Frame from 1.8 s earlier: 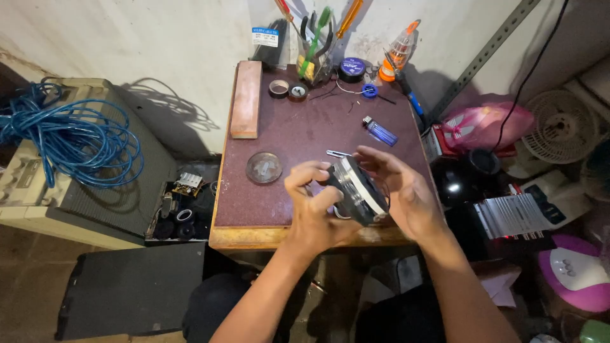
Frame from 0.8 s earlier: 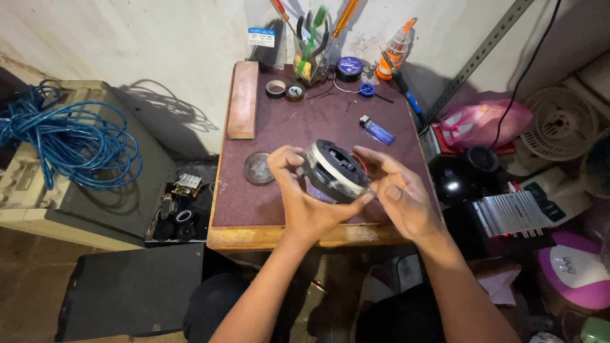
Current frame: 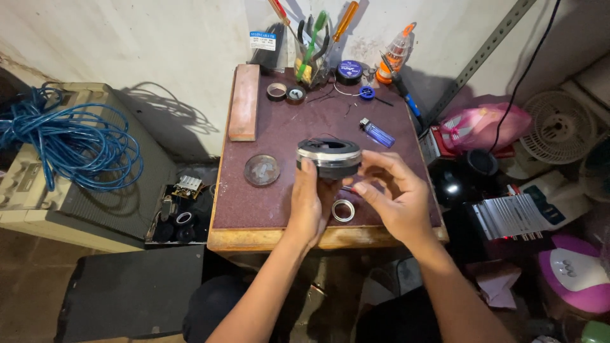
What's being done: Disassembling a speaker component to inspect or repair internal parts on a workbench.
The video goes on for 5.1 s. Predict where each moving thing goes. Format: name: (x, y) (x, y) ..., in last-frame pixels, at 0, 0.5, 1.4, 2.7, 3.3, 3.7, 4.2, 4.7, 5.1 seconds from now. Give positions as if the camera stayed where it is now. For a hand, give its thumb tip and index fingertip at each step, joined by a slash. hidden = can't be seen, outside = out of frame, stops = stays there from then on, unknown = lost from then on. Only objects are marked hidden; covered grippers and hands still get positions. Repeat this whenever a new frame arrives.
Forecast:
round black and white speaker assembly: (329, 158) (324, 160) (338, 168) (373, 192) (365, 203) (371, 193) (378, 181) (360, 174) (370, 189)
left hand: (304, 156)/(319, 141) (279, 157)/(333, 148) (303, 158)/(325, 151) (369, 216)/(360, 160) (359, 193)/(358, 185) (322, 168)/(329, 167) (376, 210)/(364, 164) (370, 211)/(336, 145) (363, 204)/(345, 154)
right hand: (355, 185)/(364, 153) (353, 182)/(366, 159) (339, 197)/(361, 150) (376, 235)/(370, 157) (376, 213)/(353, 167) (401, 161)/(352, 170) (411, 151)/(361, 168) (375, 164)/(360, 155) (388, 163)/(372, 180)

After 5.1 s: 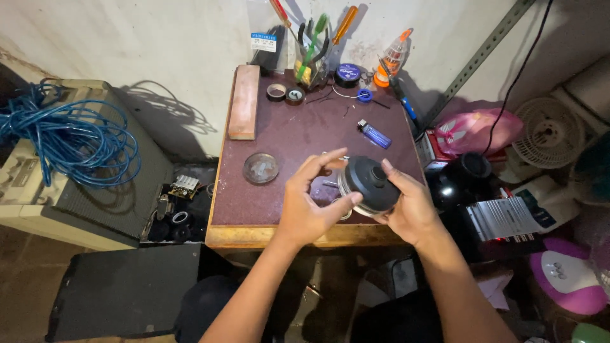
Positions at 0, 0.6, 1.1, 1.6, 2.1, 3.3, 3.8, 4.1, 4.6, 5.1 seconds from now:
round black and white speaker assembly: (368, 187) (378, 201) (356, 177) (353, 173) (358, 177) (356, 185) (353, 185) (358, 185) (368, 179) (370, 176)
left hand: (361, 200)/(344, 151) (357, 195)/(356, 183) (341, 176)/(337, 152) (347, 182)/(340, 147) (347, 199)/(344, 149) (355, 208)/(351, 149) (346, 190)/(347, 151) (343, 184)/(346, 164) (354, 192)/(354, 179) (357, 186)/(353, 187)
right hand: (385, 162)/(369, 179) (378, 167)/(372, 195) (377, 182)/(355, 168) (351, 198)/(375, 152) (340, 209)/(376, 148) (348, 226)/(365, 150) (346, 224)/(362, 151) (350, 223)/(361, 152) (356, 214)/(372, 148) (356, 208)/(380, 143)

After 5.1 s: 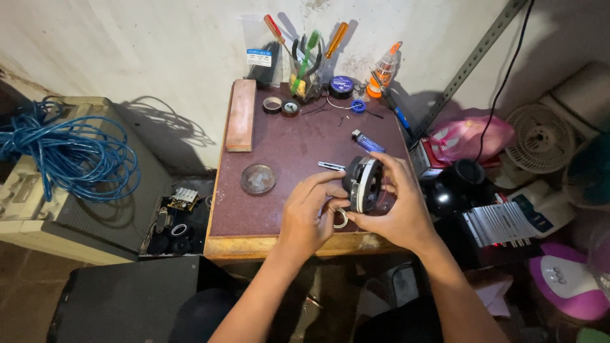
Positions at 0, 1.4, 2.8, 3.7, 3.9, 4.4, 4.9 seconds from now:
round black and white speaker assembly: (363, 185) (370, 204) (363, 206) (419, 167) (421, 165) (425, 166) (390, 177)
strip of black tape: hidden hidden hidden (347, 180) (347, 177) (367, 176) (346, 197)
left hand: (350, 195)/(346, 197) (343, 204)/(345, 199) (346, 195)/(340, 194) (315, 188)/(314, 193) (305, 177)/(322, 177) (302, 179)/(304, 161) (351, 199)/(351, 204)
right hand: (351, 217)/(372, 153) (372, 230)/(357, 175) (367, 246)/(353, 182) (459, 179)/(429, 141) (460, 166)/(430, 141) (468, 170)/(438, 141) (418, 175)/(390, 159)

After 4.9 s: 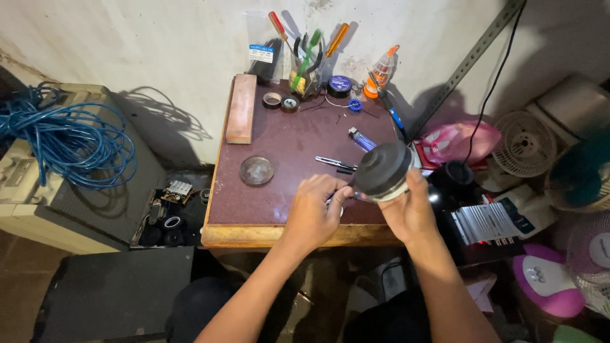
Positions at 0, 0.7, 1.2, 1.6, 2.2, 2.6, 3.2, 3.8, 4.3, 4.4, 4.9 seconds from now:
round black and white speaker assembly: (385, 171) (388, 160) (357, 211) (395, 250) (405, 250) (389, 238) (370, 217) (430, 194) (436, 157) (438, 155) (382, 175)
strip of black tape: (343, 189) (331, 180) (280, 173) (311, 212) (325, 212) (327, 236) (344, 234) (341, 213) (408, 239) (407, 238) (236, 145)
left hand: (348, 190)/(348, 195) (307, 187)/(311, 206) (222, 138)/(231, 163) (277, 182)/(263, 204) (296, 198)/(283, 182) (320, 189)/(326, 166) (351, 206)/(346, 206) (335, 192)/(325, 197) (384, 278)/(375, 286) (378, 286)/(362, 291) (171, 150)/(187, 153)
right hand: (412, 170)/(386, 155) (361, 181)/(406, 132) (356, 248)/(344, 185) (432, 264)/(357, 234) (445, 253)/(366, 230) (424, 248)/(350, 221) (384, 215)/(343, 193) (462, 181)/(418, 159) (444, 155)/(450, 141) (431, 157)/(456, 139) (361, 201)/(391, 146)

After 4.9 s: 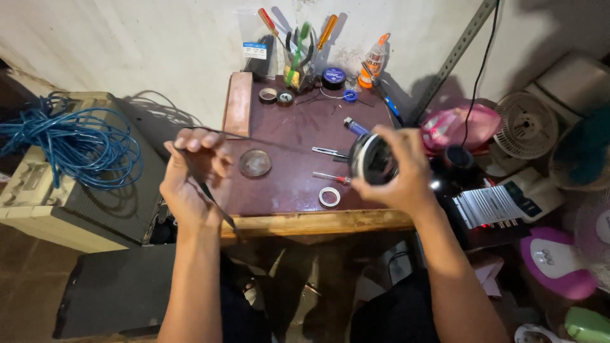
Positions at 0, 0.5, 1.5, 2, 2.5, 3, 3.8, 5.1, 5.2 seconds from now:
round black and white speaker assembly: (373, 160) (392, 168) (361, 180) (381, 221) (413, 172) (406, 171) (388, 173) (363, 176) (363, 176)
strip of black tape: (229, 136) (268, 162) (335, 193) (259, 174) (342, 232) (347, 270) hidden hidden hidden
left hand: (167, 143)/(183, 146) (214, 148)/(211, 169) (348, 193)/(328, 177) (234, 150)/(233, 150) (335, 223)/(330, 207) (343, 271)/(351, 264) (340, 274)/(352, 280) (323, 254)/(353, 261) (330, 260)/(356, 267)
right hand: (354, 186)/(379, 131) (377, 195)/(399, 135) (353, 203)/(360, 149) (405, 255)/(351, 192) (465, 168)/(409, 138) (452, 162)/(401, 134) (406, 186)/(380, 140) (373, 201)/(370, 143) (372, 200)/(371, 143)

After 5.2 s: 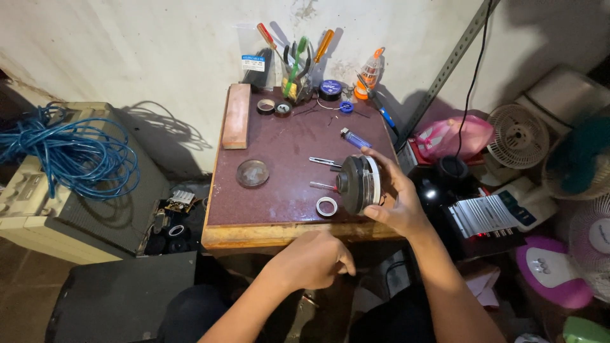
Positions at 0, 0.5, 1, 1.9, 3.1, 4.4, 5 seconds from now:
round black and white speaker assembly: (359, 184) (355, 184) (354, 186) (349, 193) (351, 197) (350, 203) (357, 201)
left hand: (328, 268)/(353, 275) (350, 263)/(357, 263) (329, 253)/(359, 254) (323, 197)/(328, 194) (353, 231)/(334, 167) (336, 241)/(337, 179) (327, 245)/(336, 184)
right hand: (369, 208)/(367, 152) (360, 210)/(363, 152) (358, 210)/(360, 152) (340, 218)/(343, 161) (353, 216)/(345, 168) (366, 228)/(346, 178) (387, 222)/(350, 177)

